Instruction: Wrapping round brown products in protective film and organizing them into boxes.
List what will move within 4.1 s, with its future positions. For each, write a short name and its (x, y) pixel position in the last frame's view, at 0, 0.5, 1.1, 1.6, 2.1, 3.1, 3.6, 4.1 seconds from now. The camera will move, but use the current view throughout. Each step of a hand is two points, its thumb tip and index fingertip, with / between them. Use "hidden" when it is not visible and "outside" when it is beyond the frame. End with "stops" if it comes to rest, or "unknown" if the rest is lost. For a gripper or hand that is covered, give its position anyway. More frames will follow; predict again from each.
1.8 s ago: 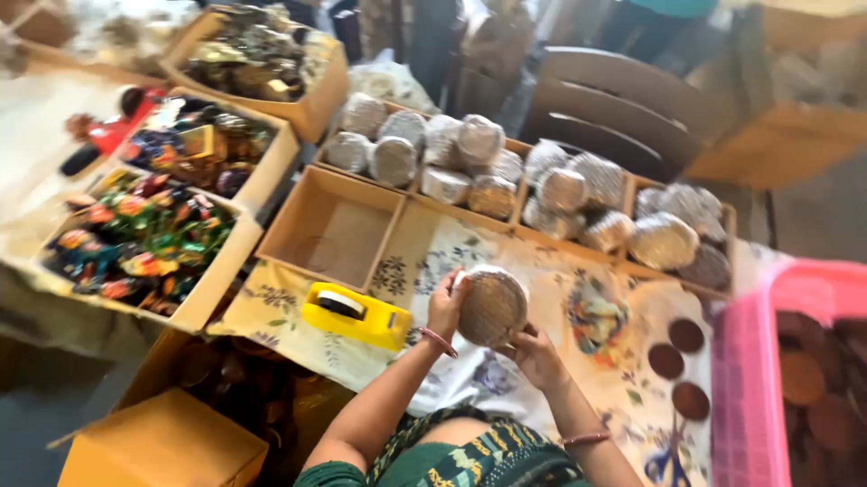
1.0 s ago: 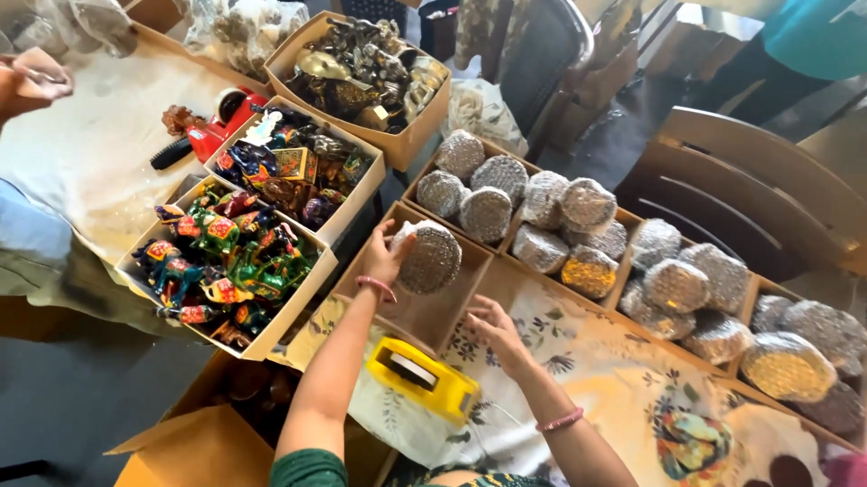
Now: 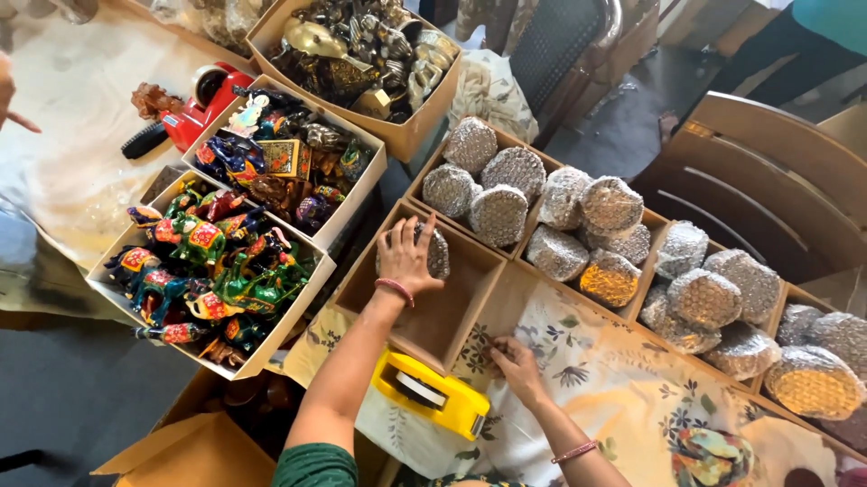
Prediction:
bubble-wrapped round bundle: (424, 253) (397, 267) stops
round brown wooden holder: hidden hidden hidden hidden hidden (439, 478) (580, 413) (565, 403)
multicoloured wiping cloth: (710, 456) (710, 456) (710, 456) (710, 456) (710, 456) (710, 456) (663, 448) (588, 425)
left hand: (441, 285)/(433, 213) (516, 350)/(507, 285) outside/(568, 452) (427, 466)/(418, 457) outside outside/(436, 475) (582, 397)/(571, 384) (535, 361)/(556, 376)
right hand: (493, 348)/(490, 342) (501, 367)/(501, 361) (604, 468)/(605, 459) (600, 469)/(599, 461) (327, 451)/(321, 417) (461, 469)/(460, 459) (644, 459)/(666, 425) (569, 442)/(569, 422)

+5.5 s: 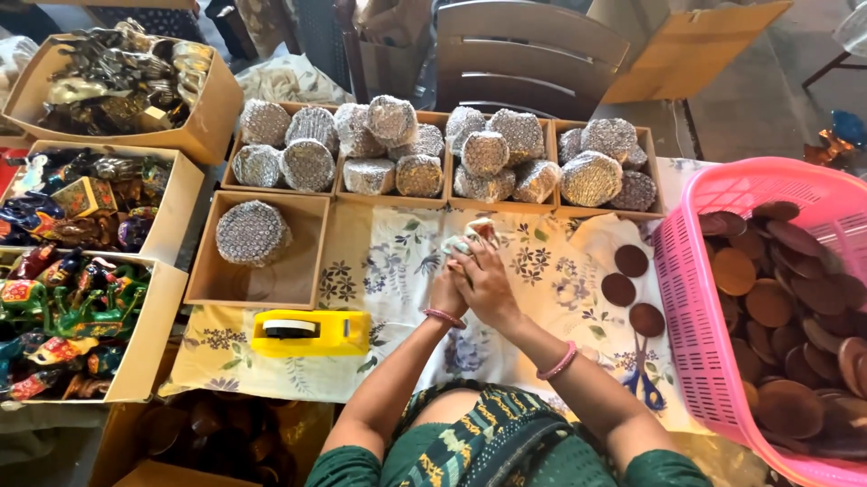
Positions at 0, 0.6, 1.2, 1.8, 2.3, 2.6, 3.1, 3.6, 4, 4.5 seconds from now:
round brown wooden holder: (465, 260) (472, 275) (470, 253) (449, 246) (473, 252) (459, 246) (464, 272) (486, 281) (522, 271) (514, 276)
multicoloured wiping cloth: (469, 238) (477, 241) (507, 239) (469, 216) (489, 215) (475, 238) (490, 258) (481, 276) hidden hidden
left hand: (475, 279)/(463, 260) (476, 302)/(473, 273) (447, 246)/(455, 228) (421, 239)/(453, 225) (449, 239)/(465, 234) (428, 242)/(450, 231) (431, 244)/(444, 249) (472, 257)/(470, 240) (538, 282)/(509, 239) (526, 282)/(502, 246)
right hand: (457, 263)/(459, 246) (488, 229)/(476, 232) (509, 247)/(501, 234) (455, 258)/(459, 235) (502, 221)/(502, 201) (462, 276)/(472, 247) (486, 242)/(480, 242) (481, 283)/(479, 266) (530, 270)/(530, 257) (516, 271)/(519, 266)

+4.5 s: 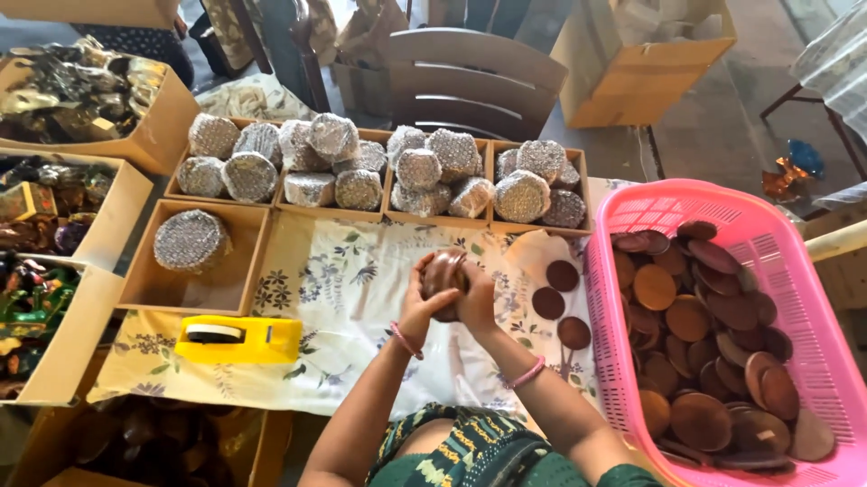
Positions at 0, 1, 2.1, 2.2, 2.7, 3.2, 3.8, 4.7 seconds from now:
round brown wooden holder: (444, 283) (424, 288) (428, 305) (426, 301) (430, 296) (428, 295) (432, 302) (431, 303)
left hand: (450, 287)/(433, 253) (432, 282)/(421, 251) (416, 332)/(440, 266) stops
right hand: (449, 279)/(453, 274) (431, 297)/(429, 279) (437, 299)/(433, 286) (428, 304)/(425, 287) (429, 316)/(441, 308) (428, 306)/(429, 293) (437, 303)/(439, 308) (441, 289)/(443, 287)

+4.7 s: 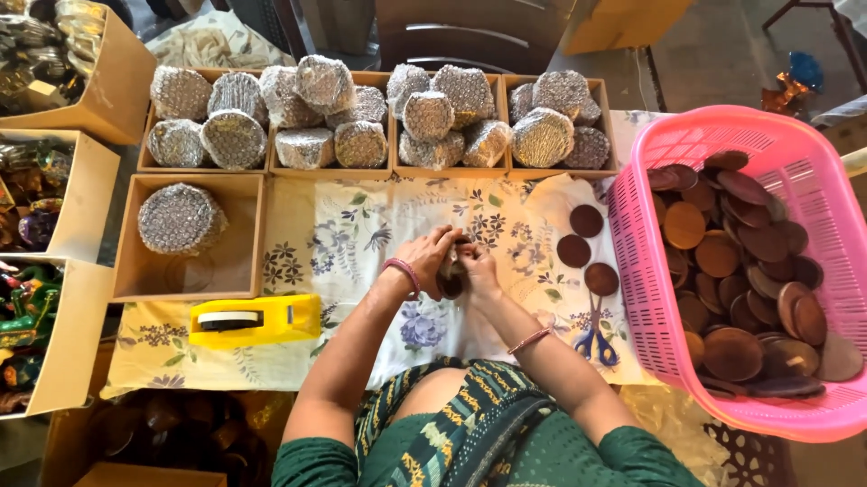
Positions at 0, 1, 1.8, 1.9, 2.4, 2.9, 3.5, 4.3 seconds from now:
multicoloured wiping cloth: (457, 257) (456, 262) (475, 215) (481, 225) (476, 222) (464, 215) (462, 258) (461, 270)
left hand: (436, 298)/(459, 228) (440, 301)/(458, 225) (437, 264)/(437, 240) (438, 266)/(439, 238) (455, 269)/(443, 230) (449, 263)/(441, 224) (432, 255)/(428, 233) (450, 261)/(443, 218)
right hand: (455, 251)/(457, 248) (453, 274)/(456, 267) (462, 252)/(454, 231) (471, 251)/(467, 230) (460, 256)/(455, 226) (458, 249)/(447, 229) (469, 255)/(469, 241) (466, 265)/(470, 245)

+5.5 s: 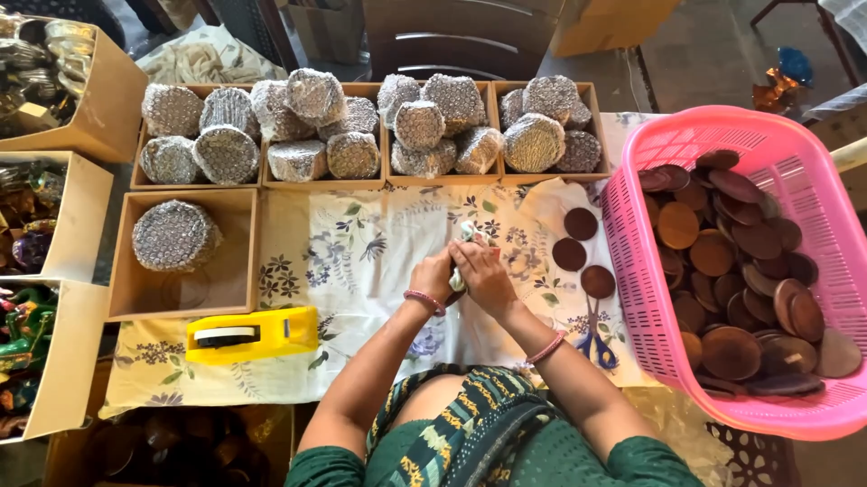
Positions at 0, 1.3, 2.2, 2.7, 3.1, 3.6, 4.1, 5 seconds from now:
round brown wooden holder: (454, 281) (451, 282) (448, 280) (450, 277) (449, 278) (451, 278) (453, 269) (457, 263)
multicoloured wiping cloth: (467, 243) (447, 247) (445, 259) (456, 246) (454, 247) (465, 243) (477, 240) (469, 233)
left hand: (460, 271)/(456, 253) (455, 273)/(450, 264) (451, 260)/(448, 253) (454, 259)/(442, 251) (443, 260)/(439, 252) (450, 261)/(441, 253) (457, 255)/(442, 245) (441, 253)/(444, 231)
right hand: (466, 265)/(455, 242) (455, 265)/(444, 247) (458, 280)/(450, 264) (466, 260)/(462, 252) (459, 263)/(454, 254) (472, 259)/(471, 250) (473, 254)/(475, 244) (474, 252)/(467, 238)

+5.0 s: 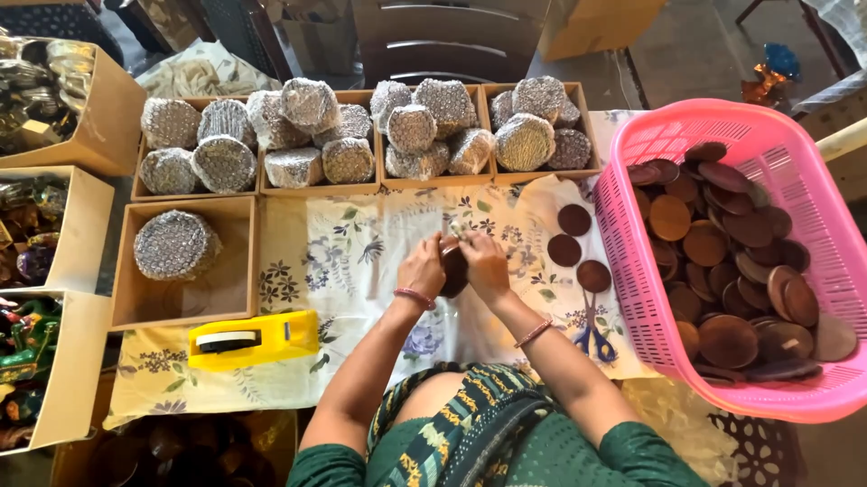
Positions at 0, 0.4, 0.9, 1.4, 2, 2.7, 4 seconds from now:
round brown wooden holder: (452, 268) (456, 273) (451, 278) (440, 275) (447, 270) (446, 272) (441, 283)
multicoloured wiping cloth: (462, 238) (474, 250) (451, 245) (450, 244) (455, 240) (461, 249) (443, 260)
left hand: (436, 258)/(438, 237) (446, 256)/(444, 234) (435, 263)/(437, 245) (430, 263)/(432, 240) (445, 256)/(439, 240) (441, 263)/(441, 249) (446, 272)/(442, 264)
right hand: (468, 256)/(461, 243) (467, 258)/(480, 246) (455, 260)/(455, 246) (460, 256)/(456, 239) (456, 256)/(459, 242) (467, 261)/(471, 251) (452, 268)/(444, 253)

